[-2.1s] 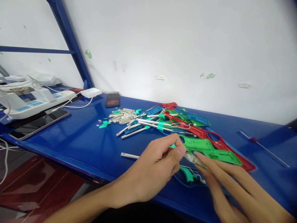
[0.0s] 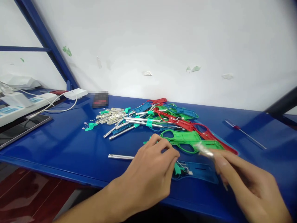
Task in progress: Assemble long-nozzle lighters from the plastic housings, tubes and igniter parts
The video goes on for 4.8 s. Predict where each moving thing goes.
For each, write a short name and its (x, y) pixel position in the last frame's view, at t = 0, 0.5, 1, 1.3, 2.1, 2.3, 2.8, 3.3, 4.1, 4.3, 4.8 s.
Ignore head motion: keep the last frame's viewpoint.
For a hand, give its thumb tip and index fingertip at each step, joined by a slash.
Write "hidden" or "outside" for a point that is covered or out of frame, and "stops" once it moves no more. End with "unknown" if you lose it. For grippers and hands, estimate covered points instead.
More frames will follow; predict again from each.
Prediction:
clear lighter fuel tank: (206, 151) (202, 167) (201, 166) (202, 166) (202, 165) stops
left hand: (174, 158)/(178, 163) (171, 159)/(180, 165) (176, 157)/(176, 168) (175, 154)/(188, 164) (175, 159)/(179, 166) (175, 153)/(180, 163) (181, 157)/(187, 168) (180, 155)/(185, 167) (180, 157)/(187, 162) (180, 157)/(188, 166) (177, 155)/(185, 165)
right hand: (215, 159)/(207, 155) (206, 161)/(206, 174) (207, 160)/(213, 178) (208, 160)/(214, 179) (207, 159)/(212, 177) (207, 160)/(211, 176) (205, 160)/(207, 174) stops

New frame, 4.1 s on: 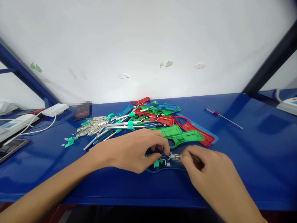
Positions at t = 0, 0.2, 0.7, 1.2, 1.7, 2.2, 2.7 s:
left hand: (158, 155)/(166, 159) (159, 155)/(168, 162) (156, 154)/(165, 162) (157, 152)/(166, 162) (155, 154)/(166, 164) (152, 153)/(166, 165) (153, 153)/(160, 162)

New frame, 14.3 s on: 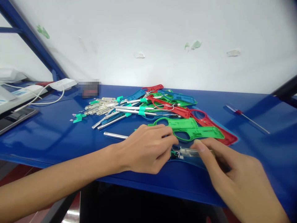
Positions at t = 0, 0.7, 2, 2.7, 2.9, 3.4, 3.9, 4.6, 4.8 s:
right hand: (196, 146)/(193, 152) (194, 146)/(191, 151) (193, 147)/(189, 151) (195, 146)/(191, 149) (194, 145)/(190, 148) (193, 148)/(190, 149) (192, 148)/(194, 151) (198, 164)/(194, 154) (195, 165)/(192, 154)

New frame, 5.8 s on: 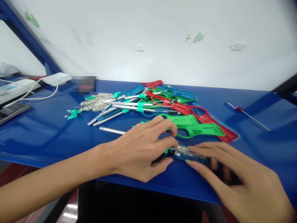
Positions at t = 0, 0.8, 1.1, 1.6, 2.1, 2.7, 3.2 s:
left hand: (171, 155)/(174, 148) (173, 157)/(177, 143) (174, 159)/(182, 145) (174, 157)/(186, 150) (176, 157)/(183, 152) (174, 157)/(185, 151) (174, 155)/(183, 155)
right hand: (192, 162)/(191, 152) (191, 161)/(190, 152) (202, 157)/(195, 148) (221, 159)/(206, 159) (217, 165)/(200, 161) (212, 164)/(192, 159) (212, 163)/(192, 159)

